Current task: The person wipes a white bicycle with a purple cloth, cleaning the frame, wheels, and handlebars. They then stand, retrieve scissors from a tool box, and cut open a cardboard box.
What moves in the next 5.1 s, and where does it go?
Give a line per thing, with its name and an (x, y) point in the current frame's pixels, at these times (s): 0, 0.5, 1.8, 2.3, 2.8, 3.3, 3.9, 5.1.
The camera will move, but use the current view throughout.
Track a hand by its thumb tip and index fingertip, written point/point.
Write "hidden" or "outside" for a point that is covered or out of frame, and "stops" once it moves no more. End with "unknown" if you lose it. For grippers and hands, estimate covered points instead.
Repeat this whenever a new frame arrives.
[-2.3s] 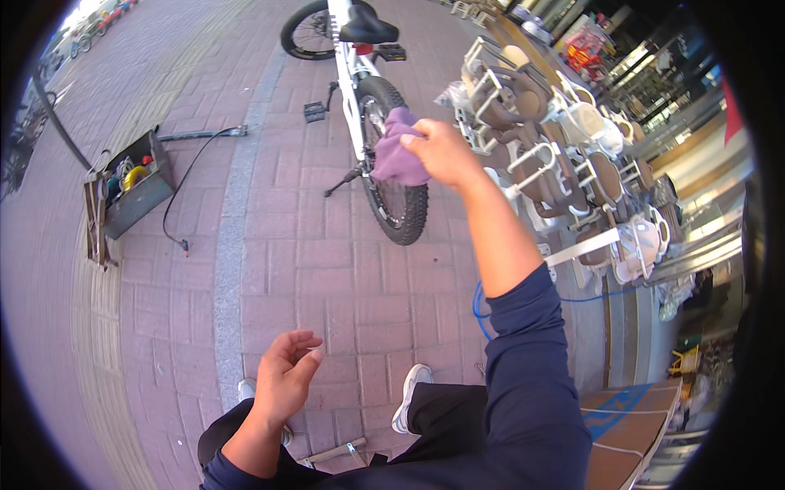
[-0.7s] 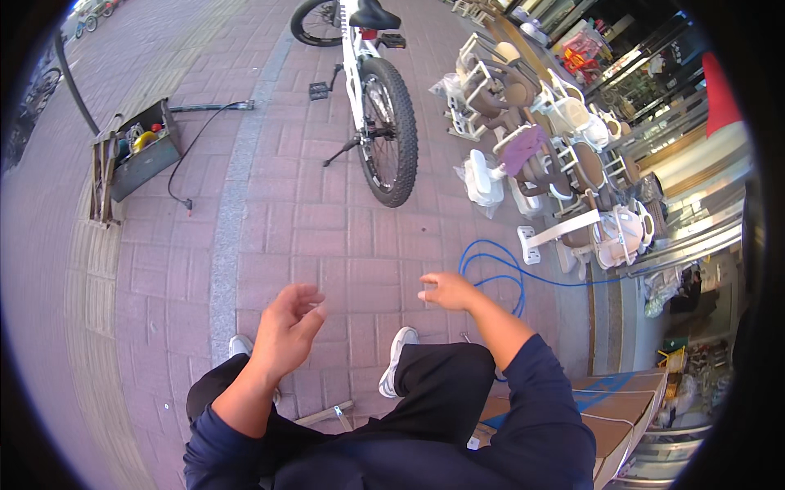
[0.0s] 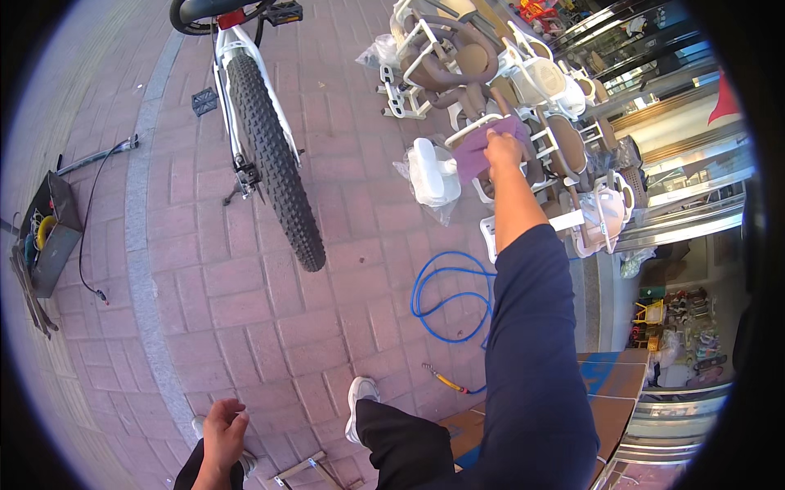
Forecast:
wooden folding stool with grey straps: (29, 288) (29, 288) (29, 288) (23, 282) (50, 392) (64, 385) (34, 360) hidden
teal cordless drill: hidden hidden hidden (10, 249) (10, 249) (25, 255) (12, 255) (50, 308)
long metal socket wrench: hidden hidden hidden hidden hidden hidden (31, 227) (52, 278)
left hand: (243, 418)/(235, 406) (228, 454)/(223, 447) (61, 382)/(68, 384) (28, 268)/(32, 272) unknown
right hand: (489, 126)/(496, 129) (482, 203)/(489, 198) (80, 381)/(93, 374) (71, 334)/(82, 337) (39, 274)/(51, 252) (45, 270)/(57, 269) (35, 271)/(42, 268) (53, 273)/(59, 260)

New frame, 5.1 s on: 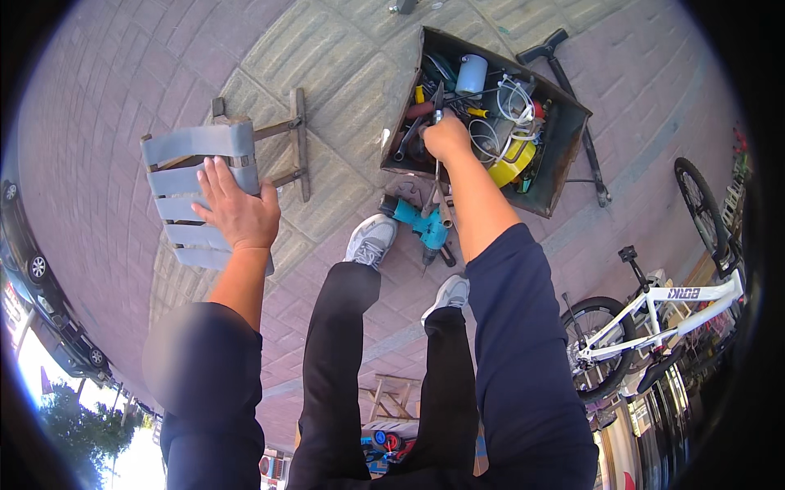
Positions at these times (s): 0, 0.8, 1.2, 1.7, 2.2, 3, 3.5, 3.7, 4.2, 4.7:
long metal socket wrench: (439, 165) (428, 199) (436, 187) hidden hidden hidden hidden hidden hidden hidden
bunch of orange scissors, screwdriver, spanner and pliers: hidden hidden (415, 113) (478, 188) (427, 241) (419, 243) stops
red-handled screwdriver: hidden hidden hidden hidden hidden (338, 152) (365, 113) stops
metal hex key: hidden hidden hidden hidden hidden hidden (467, 150) (467, 140) (443, 112) (457, 90)
pale blue plastic bottle: (471, 75) (471, 75) (471, 75) (471, 75) (471, 75) (471, 75) (471, 75) (471, 75) (471, 75) (435, 119)
right hand: (421, 127)/(440, 117) (408, 107)/(434, 115) (398, 119)/(416, 120) (467, 183)/(468, 188) (430, 242)/(438, 230) (448, 147)/(455, 130) (459, 150)/(451, 144) (455, 134)/(452, 133) (436, 115)/(443, 111) (443, 96)/(459, 107)

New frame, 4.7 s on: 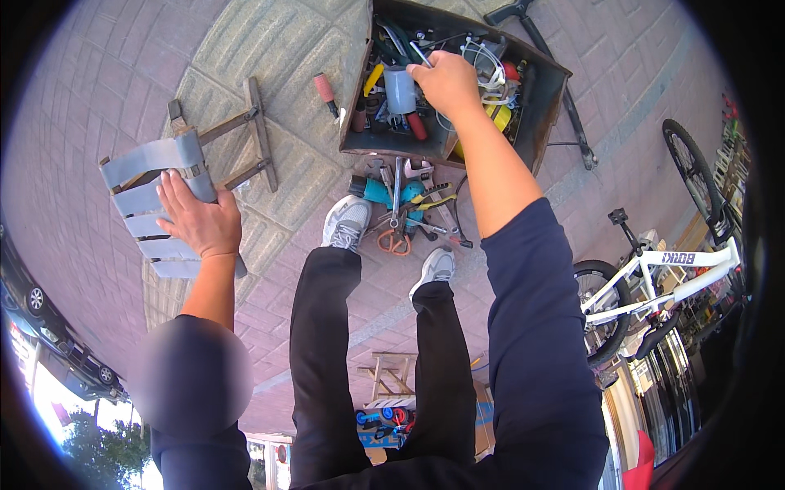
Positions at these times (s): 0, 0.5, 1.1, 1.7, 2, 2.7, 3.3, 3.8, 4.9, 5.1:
metal hex key: (423, 58) hidden hidden (514, 129) (518, 143) (492, 103) hidden hidden (480, 98) (420, 207)
pale blue plastic bottle: (400, 91) (436, 116) stops
yellow tape roll: (495, 120) (495, 120) (495, 120) (484, 130) (497, 134) (524, 119) stops
green-handled pliers: (395, 42) (395, 42) (395, 42) (395, 42) (395, 42) (395, 42) (395, 42) hidden (463, 82) (404, 197)
right hand: (408, 65)/(428, 76) (411, 203)/(419, 198) (358, 89)/(365, 72) (497, 118)/(512, 121) (513, 125)/(510, 129) (475, 98)/(473, 120) (408, 90)/(420, 86) (384, 75)/(383, 58) (448, 102)/(457, 116) (396, 235)/(417, 234)

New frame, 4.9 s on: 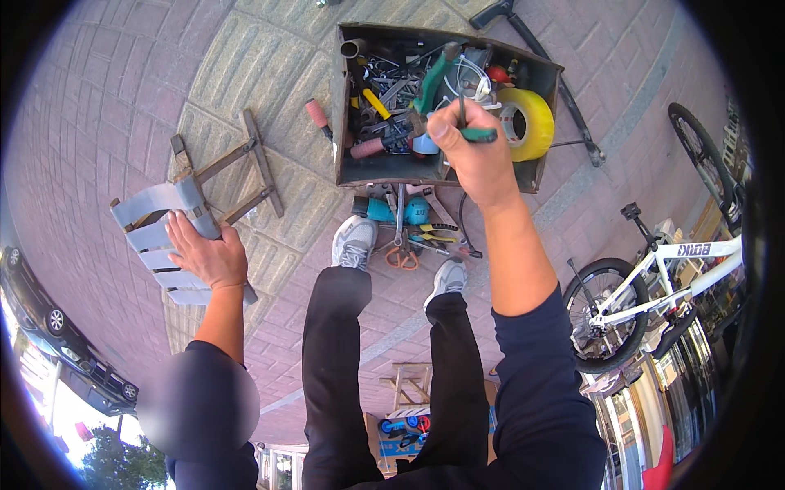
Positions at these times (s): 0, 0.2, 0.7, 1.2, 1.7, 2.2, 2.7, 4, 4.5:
metal hex key: (462, 114) (411, 232) (396, 197) (384, 168) (375, 145) (368, 94) hidden hidden hidden
green-handled pliers: (442, 100) (392, 225) (319, 170) stops
dark-handled hammer: hidden hidden (372, 85) (329, 205) (313, 202) stops
yellow-handled screwdriver: (377, 104) (377, 104) (377, 104) (377, 104) (377, 104) (375, 89) (389, 105) (364, 65) (364, 65)
bunch of silver spanners: hidden hidden hidden hidden hidden hidden hidden (391, 103) (405, 86)
right hand: (429, 123)/(442, 135) (386, 263)/(410, 258) (364, 105)/(378, 105) (348, 263)/(360, 248) (365, 151)/(375, 150) (366, 103)/(377, 102) (407, 121)/(410, 115) (397, 125)/(402, 111) (379, 98)/(402, 107)

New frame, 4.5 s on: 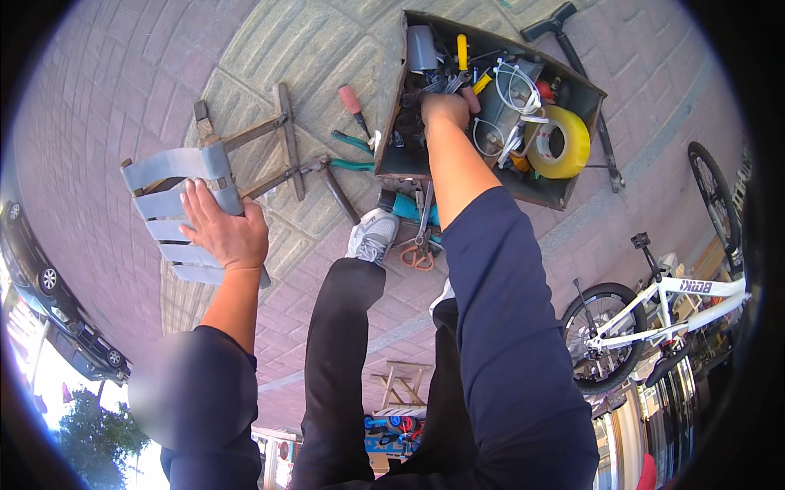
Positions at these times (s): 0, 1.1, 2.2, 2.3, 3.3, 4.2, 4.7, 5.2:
bunch of silver spanners: (446, 86) (443, 87) (451, 90) (455, 91) (496, 158) (517, 164) (508, 188) (507, 180)
right hand: (420, 93)/(439, 106) (428, 100)/(443, 104) (439, 97)/(465, 101) (438, 101)/(457, 104) (512, 115)/(481, 136) (535, 162)/(520, 144) (475, 237)/(477, 230) (471, 210)/(481, 205)

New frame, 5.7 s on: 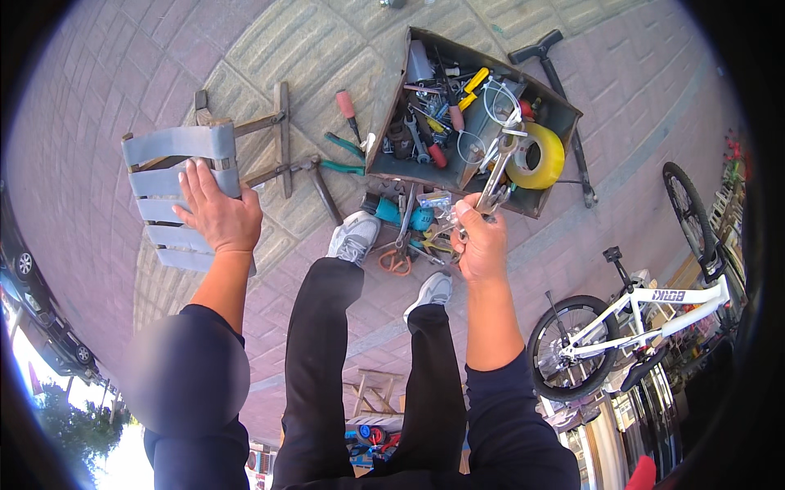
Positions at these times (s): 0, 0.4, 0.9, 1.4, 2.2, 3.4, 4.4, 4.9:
bunch of silver spanners: (491, 187) (485, 185) (476, 189) (464, 208) (389, 202) (389, 202) hidden hidden
slim metal tool with reddish handle: hidden hidden hidden hidden hidden (372, 260) (420, 416) outside
left hand: (237, 186)/(199, 160) (238, 185)/(200, 158) (238, 186)/(199, 160) (238, 185)/(200, 159) (238, 187)/(199, 160) (232, 183)/(195, 157) outside/(425, 465) outside
right hand: (458, 200)/(461, 202) (480, 178)/(468, 185) (485, 170)/(466, 179) (481, 179)/(464, 183) (429, 138)/(434, 139) (397, 284)/(407, 278) outside outside

